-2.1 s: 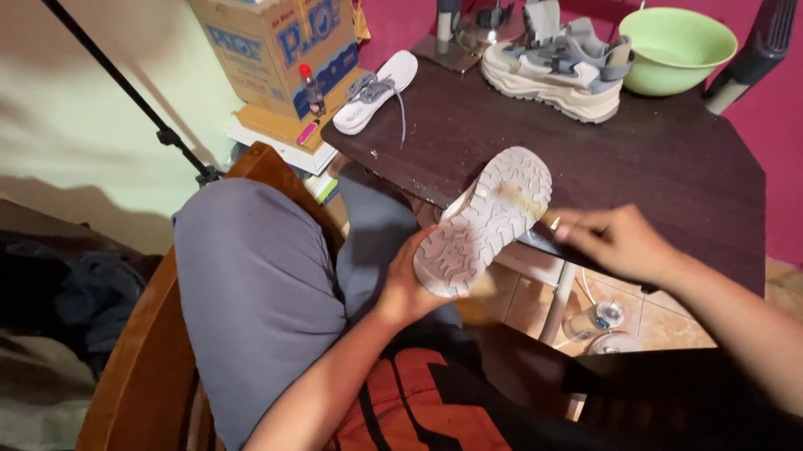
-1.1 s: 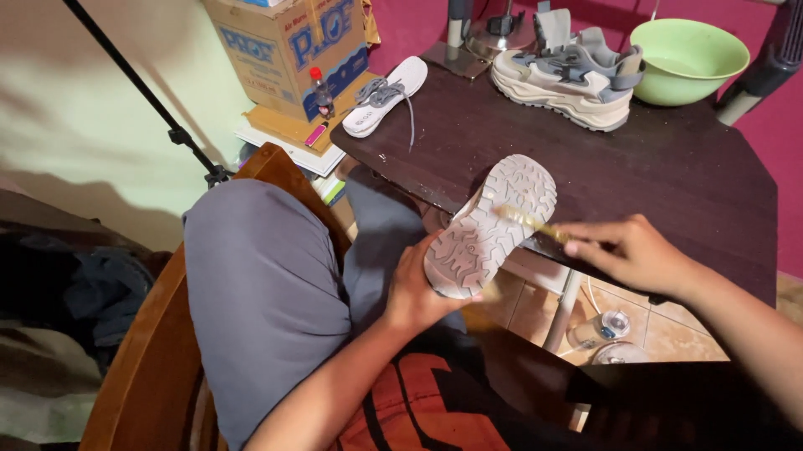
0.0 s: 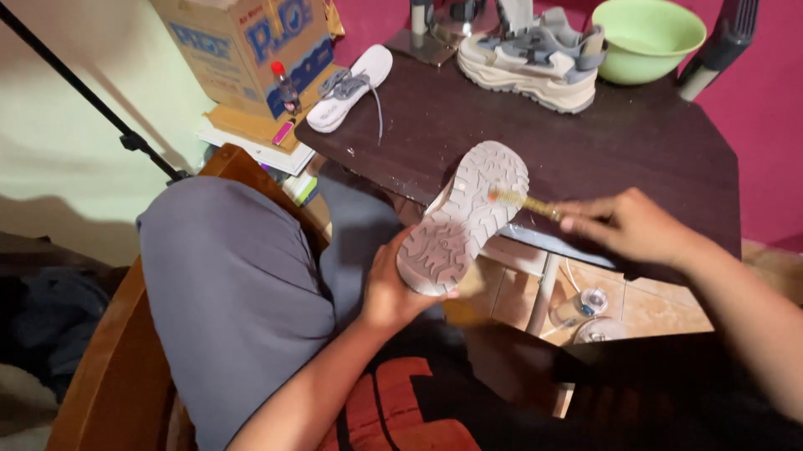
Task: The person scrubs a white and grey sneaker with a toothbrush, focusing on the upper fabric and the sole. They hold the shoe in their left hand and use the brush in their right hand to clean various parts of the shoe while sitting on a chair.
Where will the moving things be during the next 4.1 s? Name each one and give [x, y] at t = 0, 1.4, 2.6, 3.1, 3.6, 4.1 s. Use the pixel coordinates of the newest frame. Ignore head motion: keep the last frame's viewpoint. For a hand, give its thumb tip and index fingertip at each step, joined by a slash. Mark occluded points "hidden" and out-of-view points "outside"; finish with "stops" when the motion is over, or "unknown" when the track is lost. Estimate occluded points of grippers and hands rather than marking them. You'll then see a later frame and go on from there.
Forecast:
yellow toothbrush: [542, 208] [527, 197] [531, 208] [543, 194] [545, 208] [545, 193]
right hand: [567, 229]/[552, 219] [549, 215]/[535, 200] [546, 221]/[533, 203] [562, 210]/[549, 198] [569, 222]/[551, 210] [567, 212]/[554, 199]

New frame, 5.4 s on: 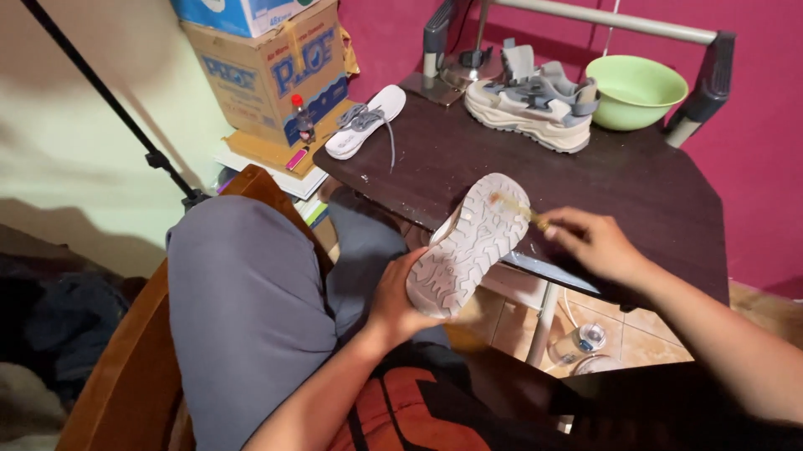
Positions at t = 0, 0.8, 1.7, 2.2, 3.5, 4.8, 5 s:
yellow toothbrush: [533, 218] [533, 214] [540, 213] [554, 194] [545, 209] [544, 208] [532, 230]
left hand: [448, 322]/[426, 250] [437, 314]/[424, 253] [436, 311]/[423, 257] [438, 309]/[426, 257] [442, 314]/[429, 255] [446, 319]/[430, 257] [447, 319]/[430, 257]
right hand: [546, 230]/[536, 217] [552, 233]/[541, 220] [559, 231]/[548, 216] [571, 215]/[565, 202] [565, 227]/[556, 211] [560, 230]/[552, 217] [551, 244]/[538, 232]

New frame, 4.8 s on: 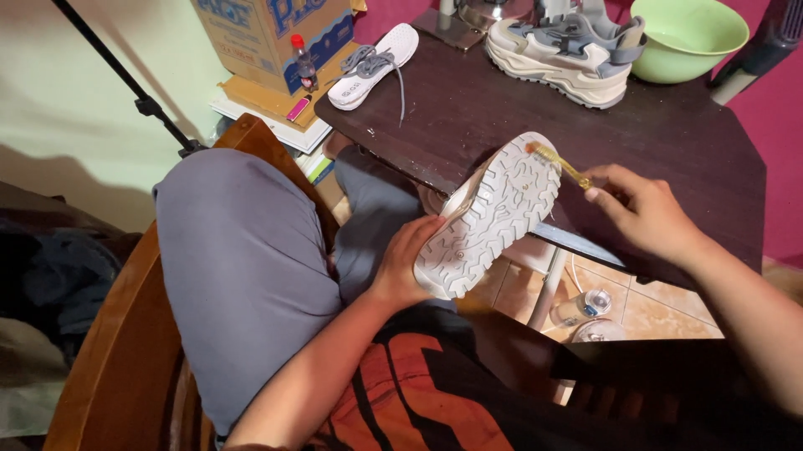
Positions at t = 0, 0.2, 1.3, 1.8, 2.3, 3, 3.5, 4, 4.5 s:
yellow toothbrush: [572, 172] [557, 196] [572, 177] [580, 184] [576, 180] [585, 173] [546, 227] [558, 195] [554, 218]
left hand: [456, 288]/[442, 222] [457, 288]/[442, 222] [455, 290]/[441, 222] [461, 289]/[439, 217] [476, 284]/[436, 218] [475, 279]/[434, 219] [477, 282]/[436, 222] stops
right hand: [588, 198]/[580, 182] [577, 213]/[563, 199] [587, 199]/[582, 180] [600, 201]/[590, 188] [596, 198]/[584, 188] [605, 191]/[596, 180] [573, 238]/[552, 232] [578, 215]/[574, 196] [581, 233]/[557, 225]

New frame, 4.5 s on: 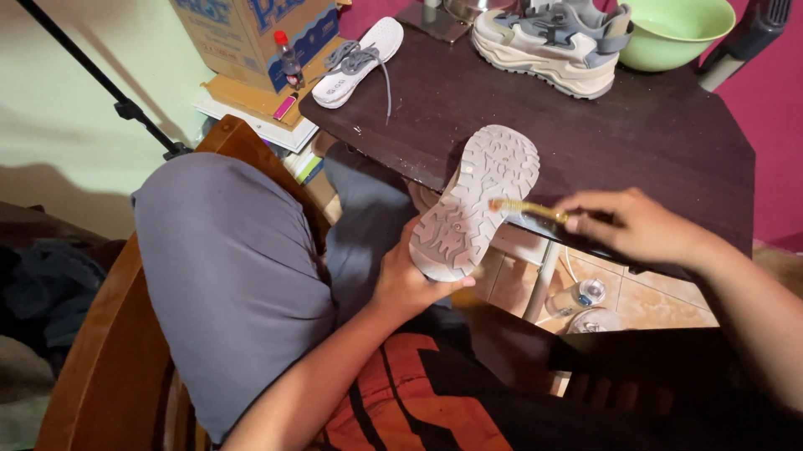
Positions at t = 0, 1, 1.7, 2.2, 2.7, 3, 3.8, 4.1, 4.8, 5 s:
white and grey sneaker: [474, 203] [470, 205] [474, 200] [472, 205] [474, 205] [475, 206] [474, 209] [477, 209] [490, 208] [492, 208]
yellow toothbrush: [545, 212] [690, 27] [635, 124] [583, 168] [586, 168] [575, 171] [573, 201] [556, 223] [552, 211] [532, 252]
left hand: [470, 286]/[424, 219] [466, 287]/[428, 222] [470, 280]/[429, 216] [458, 287]/[427, 218] [458, 288]/[429, 218] [455, 289]/[428, 215] [452, 293]/[430, 216] [466, 295]/[438, 217] [479, 297]/[444, 221] [481, 299]/[448, 223]
right hand: [572, 226]/[549, 219] [704, 16]/[694, 23] [665, 151]/[654, 147] [609, 183]/[596, 174] [615, 188]/[599, 170] [598, 190]/[586, 174] [602, 217]/[586, 200] [589, 235]/[566, 224] [588, 228]/[568, 214] [564, 263]/[540, 258]

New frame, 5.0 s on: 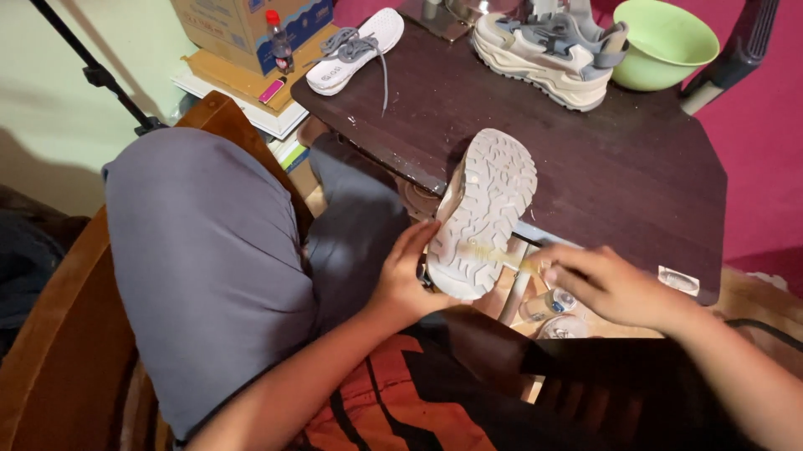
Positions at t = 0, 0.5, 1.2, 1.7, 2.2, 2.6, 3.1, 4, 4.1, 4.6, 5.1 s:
yellow toothbrush: [518, 261] [548, 204] [540, 213] [525, 250] [548, 210] [546, 210] [524, 239] [538, 220] [514, 270] [526, 230] [519, 254]
right hand: [548, 273]/[525, 267] [576, 221]/[567, 214] [568, 231]/[560, 228] [558, 262]/[536, 257] [577, 226]/[568, 222] [574, 230]/[565, 226] [555, 253]/[537, 247] [569, 240]/[556, 231] [546, 279]/[521, 273] [560, 246]/[550, 236] [552, 278]/[542, 256]

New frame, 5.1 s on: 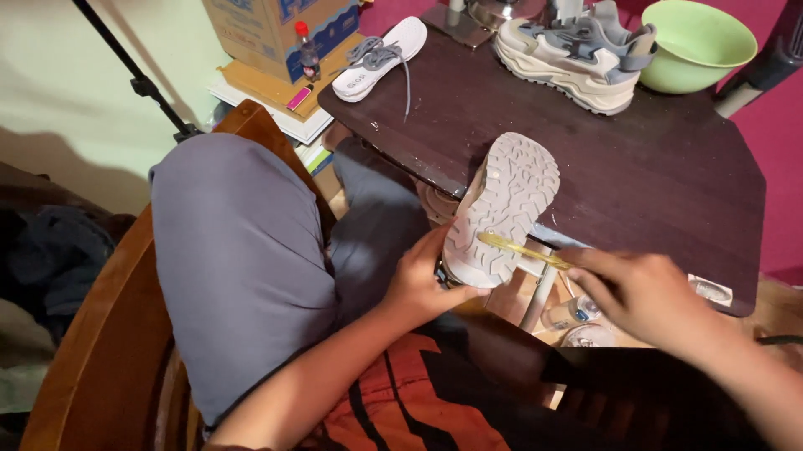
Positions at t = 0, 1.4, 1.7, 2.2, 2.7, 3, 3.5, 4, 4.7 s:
yellow toothbrush: [537, 256] [545, 273] [542, 263] [559, 219] [553, 226] [534, 264] [547, 229] [536, 234] [514, 273]
right hand: [571, 280]/[561, 258] [579, 273]/[557, 269] [576, 271]/[556, 266] [588, 239]/[585, 241] [595, 249]/[579, 252] [575, 273]/[565, 292] [580, 248]/[576, 247] [564, 251]/[551, 246] [548, 295]/[525, 277]

